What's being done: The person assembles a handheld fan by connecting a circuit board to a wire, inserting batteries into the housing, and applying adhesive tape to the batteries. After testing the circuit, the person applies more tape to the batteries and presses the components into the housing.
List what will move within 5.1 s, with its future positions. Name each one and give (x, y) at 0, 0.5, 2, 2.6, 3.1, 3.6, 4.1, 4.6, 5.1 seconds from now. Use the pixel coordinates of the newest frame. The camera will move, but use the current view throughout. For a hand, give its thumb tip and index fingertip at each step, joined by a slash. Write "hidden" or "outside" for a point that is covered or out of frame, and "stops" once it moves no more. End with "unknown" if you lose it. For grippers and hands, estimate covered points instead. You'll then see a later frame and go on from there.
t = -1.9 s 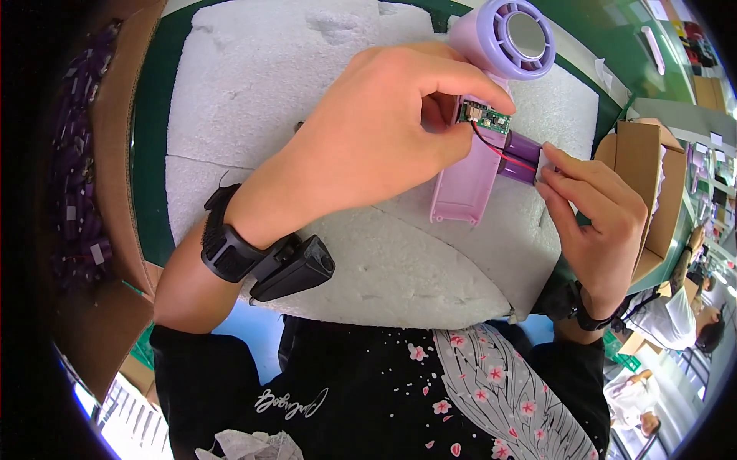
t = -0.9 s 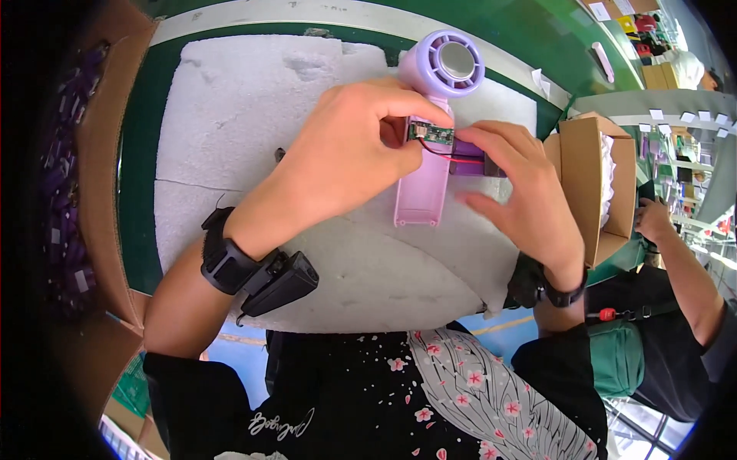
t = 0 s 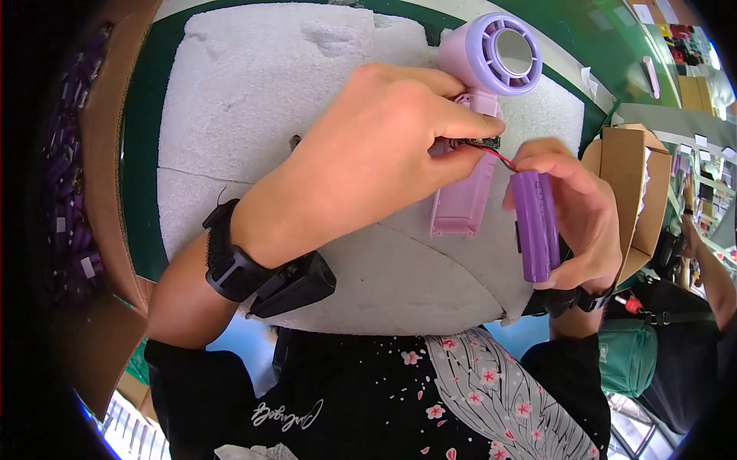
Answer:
lavender handheld fan housing: (478, 121) (442, 120) (508, 111) (518, 109) (519, 102) (535, 140) (558, 89) hidden hidden
purple battery pack with wires: (536, 227) (455, 219) (495, 181) (504, 168) (501, 161) (506, 222) (542, 164) hidden hidden
left hand: (454, 151)/(490, 123) (442, 150)/(483, 129) (496, 140)/(527, 116) (516, 161)/(535, 111) (496, 168)/(518, 117) (469, 185)/(501, 134) (491, 138)/(513, 88) (125, 43)/(113, 47) (133, 62)/(137, 48)
right hand: (542, 287)/(522, 153) (466, 266)/(478, 172) (494, 222)/(526, 216) (489, 211)/(537, 183) (496, 209)/(520, 155) (485, 201)/(494, 150) (498, 164)/(520, 115) (487, 134)/(492, 125) (497, 131)/(505, 131)

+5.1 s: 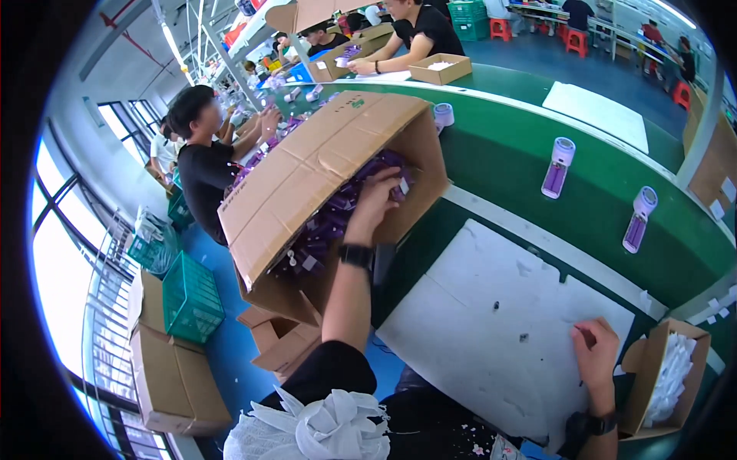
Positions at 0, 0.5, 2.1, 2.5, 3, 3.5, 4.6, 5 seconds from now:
purple battery pack with wires: (398, 187) (629, 328) (589, 317) (588, 313) (590, 316) (591, 316) (593, 320) (592, 322)
left hand: (402, 180)/(404, 172) (619, 324)/(628, 310) (582, 329)/(600, 298) (583, 328)/(598, 297) (585, 334)/(599, 302) (584, 333)/(599, 301) (582, 340)/(606, 300) (581, 341)/(605, 305)
right hand: (577, 332)/(582, 332) (615, 343)/(603, 351) (586, 329)/(574, 336) (590, 324)/(576, 335) (594, 322)/(581, 331) (593, 325)/(580, 334) (595, 329)/(579, 329) (594, 333)/(578, 333)

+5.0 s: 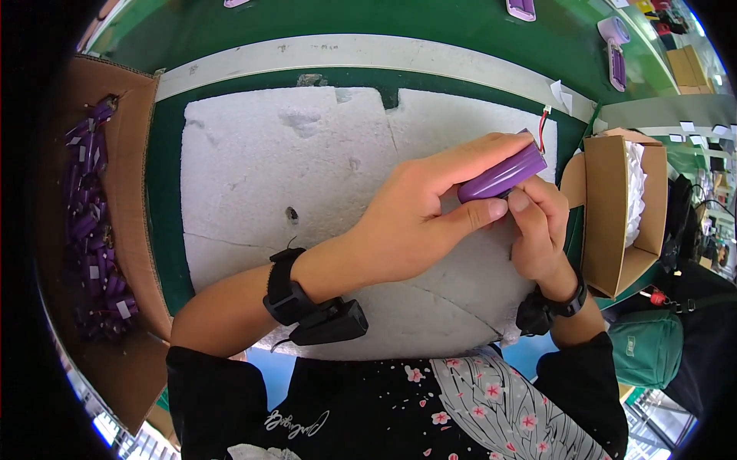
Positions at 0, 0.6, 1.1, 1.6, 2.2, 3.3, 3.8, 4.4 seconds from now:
purple battery pack with wires: (503, 174) (493, 167) (489, 167) (484, 153) (481, 158) (461, 149) (464, 152) (464, 157)
white tape backing paper: hidden (502, 189) (497, 190) (487, 188) (485, 192) (483, 188) (487, 187) (504, 180)
left hand: (497, 213)/(517, 139) (494, 203)/(508, 138) (483, 194)/(505, 142) (473, 162)/(499, 128) (483, 143)/(498, 138) (430, 96)/(472, 125) (443, 101)/(480, 125) (453, 105)/(484, 138)
right hand: (514, 193)/(486, 194) (501, 198)/(497, 217) (500, 204)/(498, 223) (498, 206)/(494, 222) (494, 207)/(490, 222) (492, 206)/(488, 220) (492, 203)/(486, 220) (508, 197)/(498, 214)

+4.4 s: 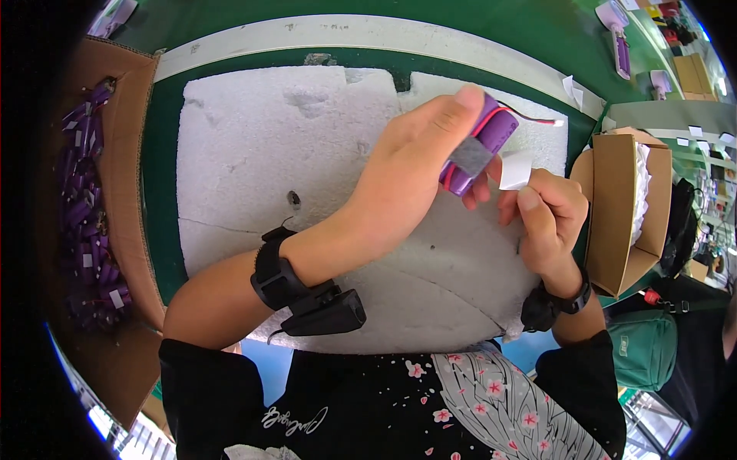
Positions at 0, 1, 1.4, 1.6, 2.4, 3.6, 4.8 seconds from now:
white tape backing paper: (515, 171) (504, 155) (512, 153) (513, 151) (514, 159) (507, 168) (487, 188)
left hand: (469, 91)/(497, 128) (505, 176)/(487, 113) (504, 180)/(491, 108) (499, 177)/(489, 108) (502, 188)/(505, 114) (499, 139)/(516, 115) (496, 141)/(509, 120)
right hand: (519, 189)/(507, 206) (509, 173)/(513, 170) (505, 170)/(514, 158) (507, 169)/(516, 156) (506, 169)/(511, 159) (498, 177)/(501, 161) (492, 189)/(486, 175)

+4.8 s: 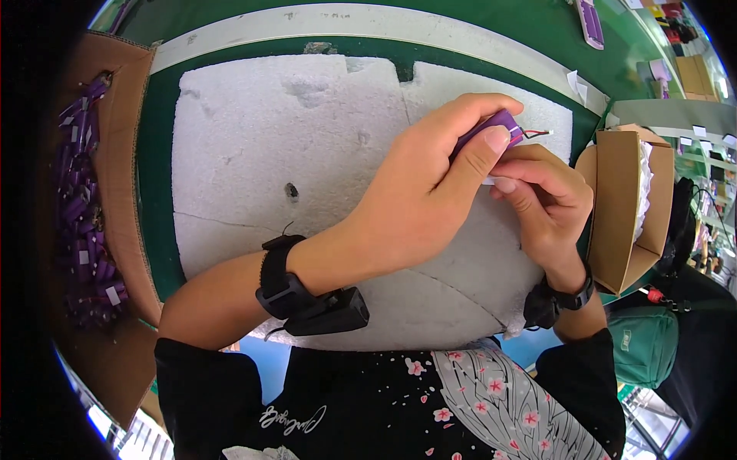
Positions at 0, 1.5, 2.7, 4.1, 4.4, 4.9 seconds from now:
white tape backing paper: (492, 181) (490, 173) hidden hidden hidden (476, 171)
right hand: (496, 181)/(491, 167) (490, 180)/(494, 163) (489, 180)/(501, 164) (481, 182)/(485, 163) stops

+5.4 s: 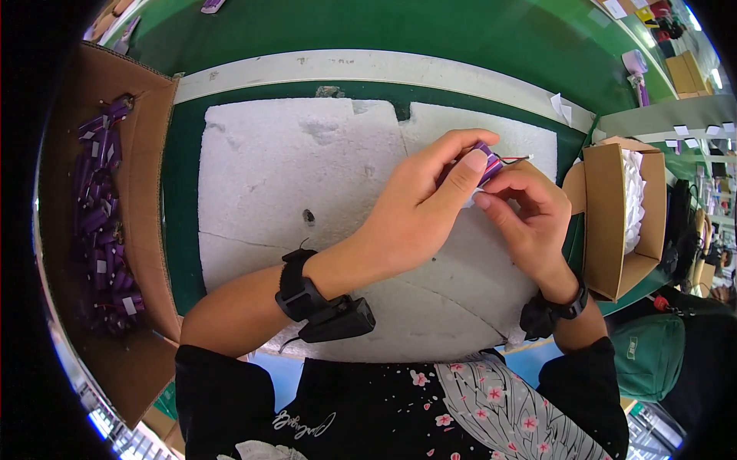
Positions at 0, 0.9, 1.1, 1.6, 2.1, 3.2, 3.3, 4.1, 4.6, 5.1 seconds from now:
purple battery pack with wires: (476, 170) (476, 168) (476, 165) (470, 156) (475, 160) (474, 164) (474, 164) (472, 159) (467, 165) (462, 170)
white tape backing paper: (472, 199) (474, 200) (478, 195) (484, 190) (487, 188) (479, 199) (479, 199) (483, 192) (479, 195) (459, 205)
left hand: (479, 157)/(494, 141) (481, 162)/(491, 138) (473, 149)/(487, 131) (463, 139)/(479, 125) (466, 143)/(482, 131) (478, 158)/(490, 135) (478, 158)/(490, 135) (470, 146)/(485, 129) unknown
right hand: (479, 199)/(486, 188) (482, 197)/(493, 183) (481, 199)/(491, 182) (493, 195)/(497, 177) (494, 191)/(496, 175) (486, 194)/(483, 186) (486, 195)/(483, 186) (490, 189)/(488, 180) (487, 193)/(489, 181) (465, 199)/(468, 191)

